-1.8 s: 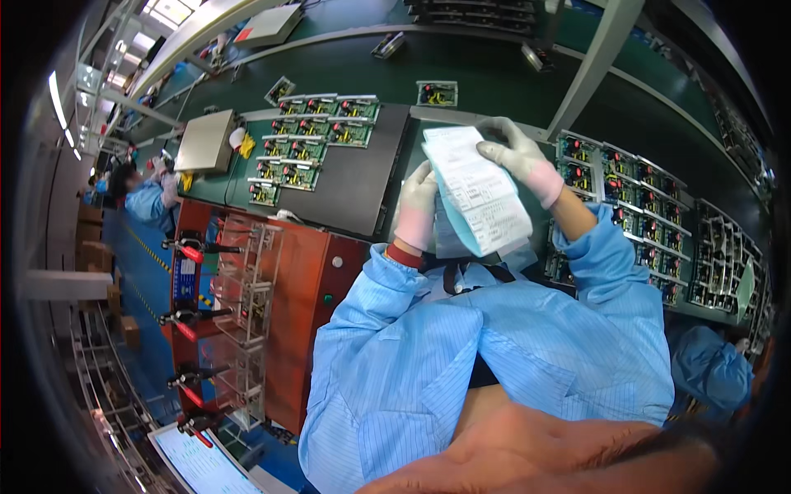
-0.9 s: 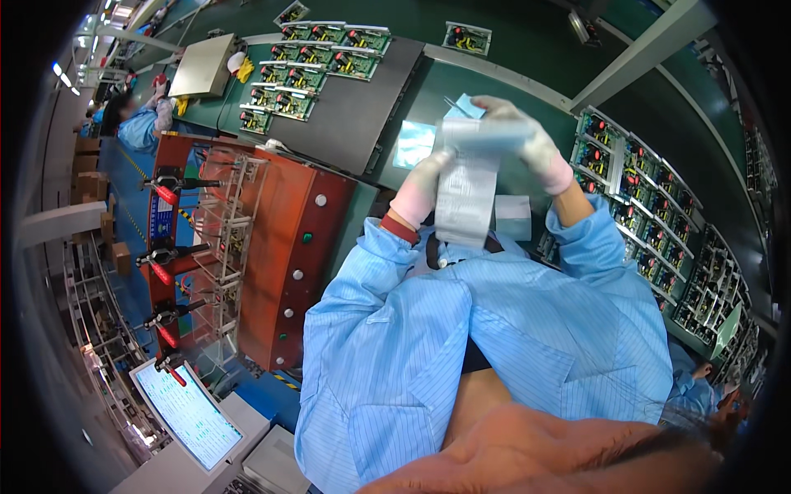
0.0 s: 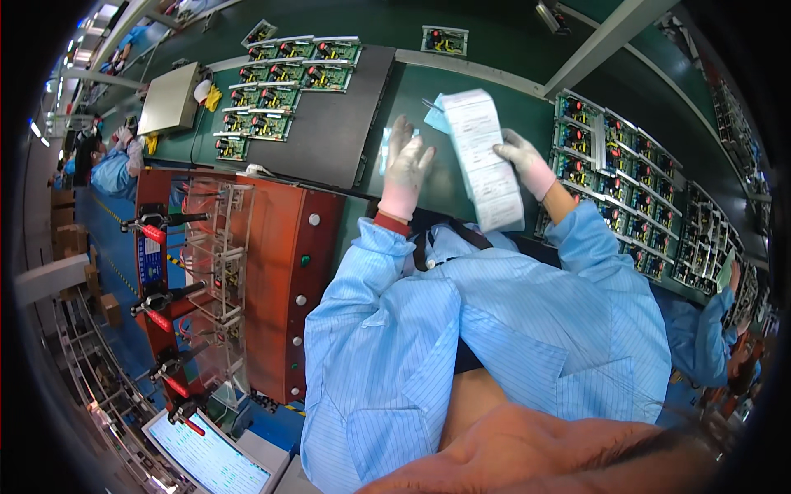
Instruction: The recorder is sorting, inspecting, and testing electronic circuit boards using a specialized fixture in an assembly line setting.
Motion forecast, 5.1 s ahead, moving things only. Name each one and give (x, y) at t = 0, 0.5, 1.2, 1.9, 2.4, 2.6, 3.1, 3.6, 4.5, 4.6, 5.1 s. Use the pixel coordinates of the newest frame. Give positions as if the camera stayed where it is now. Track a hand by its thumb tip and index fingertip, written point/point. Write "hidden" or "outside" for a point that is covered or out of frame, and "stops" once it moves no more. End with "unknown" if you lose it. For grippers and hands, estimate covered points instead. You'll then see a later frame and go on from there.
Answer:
white and blue paper form pad: (483, 161) (497, 150) (484, 123) stops
green circuit board in metal frame: (444, 41) (444, 41) (451, 32) (438, 27) (324, 134) (315, 120) stops
green circuit board in metal frame: outside outside outside outside outside outside outside (369, 4) (367, 6) (367, 8) (366, 15)
left hand: (415, 142)/(403, 120) (374, 209)/(382, 194) (363, 210)/(368, 199) (377, 215)/(377, 210) (382, 209)/(380, 202) (379, 214)/(375, 207) (422, 176)/(420, 166) stops
right hand: (497, 150)/(493, 134) (500, 195)/(524, 181) (457, 50)/(457, 36) (446, 33)/(449, 22) (319, 141)/(314, 128) (318, 121)/(311, 105) outside (396, 12)/(392, 11) (391, 22)/(388, 29) (391, 24)/(389, 31) (394, 28)/(390, 35)

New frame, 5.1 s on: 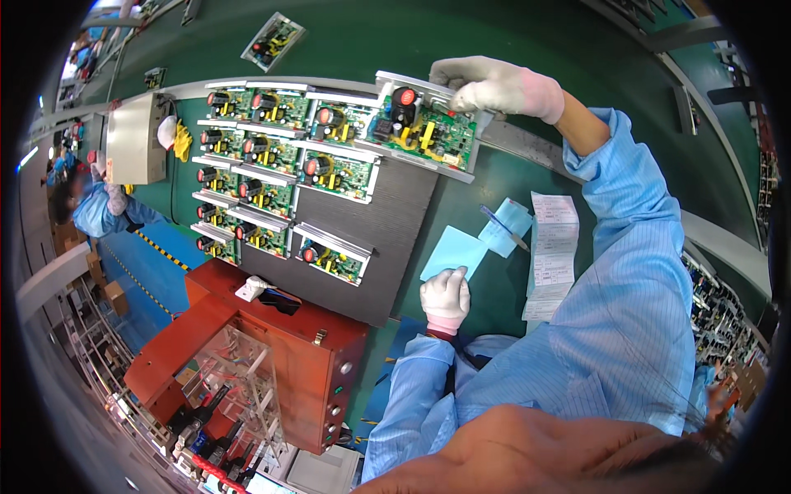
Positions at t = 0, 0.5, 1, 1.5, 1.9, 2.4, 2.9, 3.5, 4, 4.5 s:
green circuit board in metal frame: (423, 125) (412, 130) (415, 130) (476, 9) (560, 15) stops
right hand: (459, 103)/(445, 98) (451, 104)/(437, 101) (451, 107)/(437, 101) (488, 9)/(485, 14) (345, 196)/(314, 170) (370, 453)/(375, 439) (395, 463)/(390, 460) (429, 445)/(428, 438) (418, 390)/(419, 378) (406, 367)/(407, 362)

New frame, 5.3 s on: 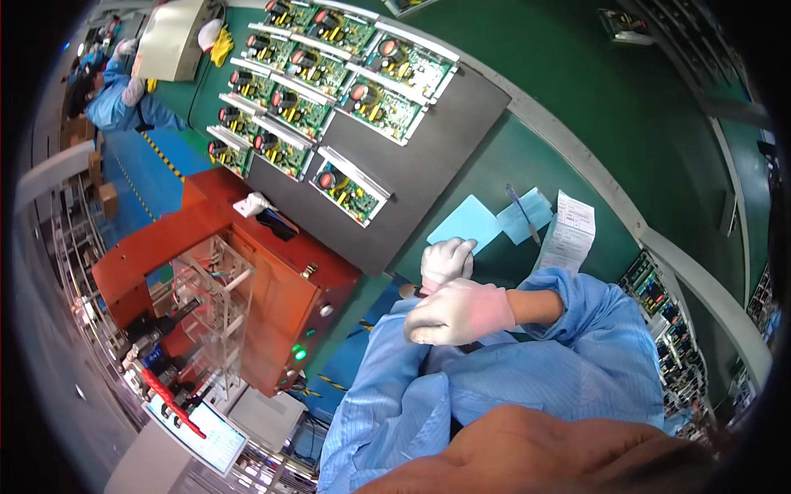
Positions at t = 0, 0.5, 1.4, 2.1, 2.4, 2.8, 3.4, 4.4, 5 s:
green circuit board in metal frame: (351, 188) (351, 188) (356, 193) (471, 151) (499, 141) (557, 89) (590, 93) stops
left hand: (468, 253)/(472, 242) (470, 254)/(469, 243) (475, 251)/(475, 239) (470, 253)/(472, 241) (469, 255)/(470, 242) (469, 254)/(470, 241) (466, 257)/(469, 243) (470, 236)/(466, 226) (455, 235)/(443, 228)
right hand: (418, 337)/(419, 335) (415, 256)/(409, 241) (393, 192)/(401, 184) (509, 169)/(507, 170) (537, 162)/(529, 163) (586, 108)/(583, 112) (558, 136)/(560, 121) (433, 229)/(436, 225) (441, 230)/(439, 221)

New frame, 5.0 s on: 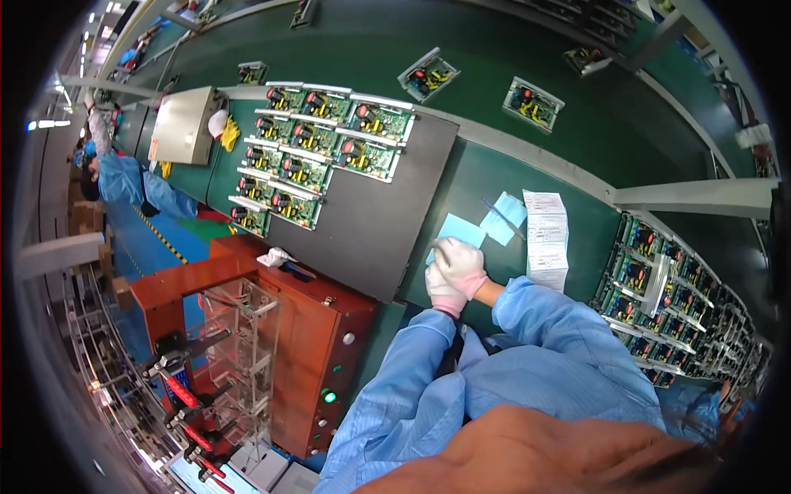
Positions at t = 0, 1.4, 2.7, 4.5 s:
left hand: (455, 266)/(443, 262) (502, 238)/(494, 250) (440, 324)/(439, 314) (278, 360)/(273, 357)
right hand: (438, 253)/(435, 247) (429, 256)/(428, 251) (376, 466)/(372, 457) (308, 408)/(318, 405)

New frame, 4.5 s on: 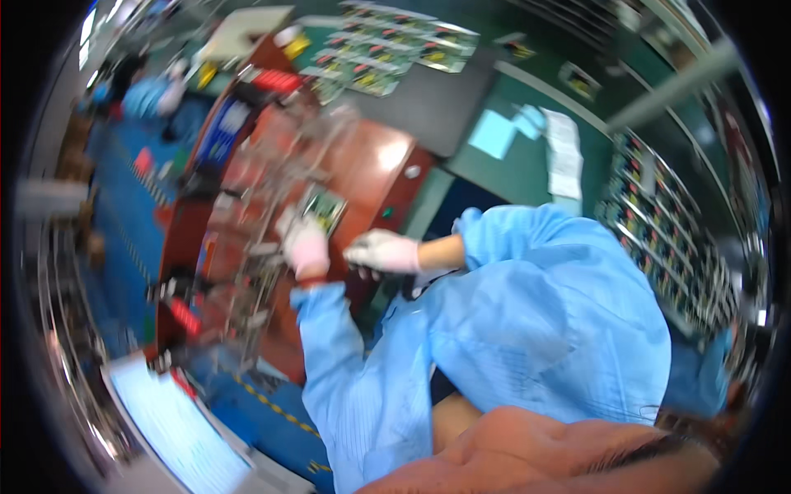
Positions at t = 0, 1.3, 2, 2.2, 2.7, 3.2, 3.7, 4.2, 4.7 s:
green circuit board in metal frame: (321, 209) (678, 230) hidden hidden hidden hidden hidden hidden hidden
green circuit board in metal frame: (442, 59) (442, 59) (447, 57) (450, 65) (393, 193) (318, 202) (301, 191) hidden hidden
left hand: (311, 222)/(304, 219) (503, 189)/(503, 175) (475, 199)/(469, 188) (459, 216)/(451, 206) (422, 249)/(406, 229) (367, 215)/(338, 204) (347, 203)/(320, 194) stops
right hand: (349, 259)/(355, 267) (688, 218)/(690, 216) (466, 57)/(468, 50) (470, 62)/(471, 59) (419, 165)/(416, 158) (357, 191)/(340, 185) (154, 158)/(157, 123) (214, 192)/(207, 173) (234, 201)/(227, 191)

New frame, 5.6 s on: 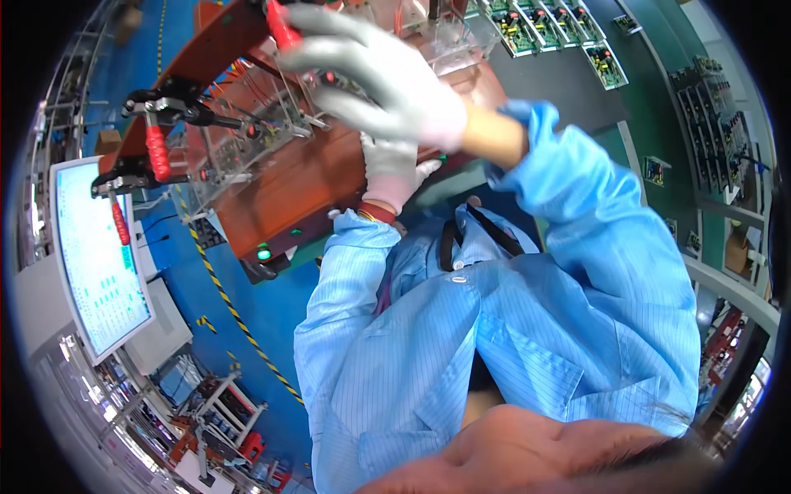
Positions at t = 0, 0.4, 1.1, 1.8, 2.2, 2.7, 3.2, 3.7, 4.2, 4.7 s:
green circuit board in metal frame: hidden hidden hidden hidden hidden hidden hidden hidden (243, 149) (291, 205)
red-handled toggle clamp: (120, 222) (120, 222) (120, 222) (120, 222) (120, 222) (120, 222) (120, 222) (138, 203) (98, 126) (92, 123)
left hand: (433, 166)/(413, 123) (426, 165)/(417, 120) (492, 192)/(504, 182) (457, 193)/(447, 185) (432, 198)/(418, 197) (429, 203)/(420, 204) (362, 215)/(354, 204) (314, 220)/(297, 212) (240, 162)/(222, 140) (273, 222)/(270, 203)
right hand: (330, 87)/(288, 50) (500, 194)/(495, 182) (661, 493)/outside (505, 183)/(491, 193) (445, 178)/(447, 191) (461, 170)/(461, 188) (403, 198)/(413, 205) (139, 200)/(111, 205) (91, 134)/(96, 97) (282, 235)/(291, 219)

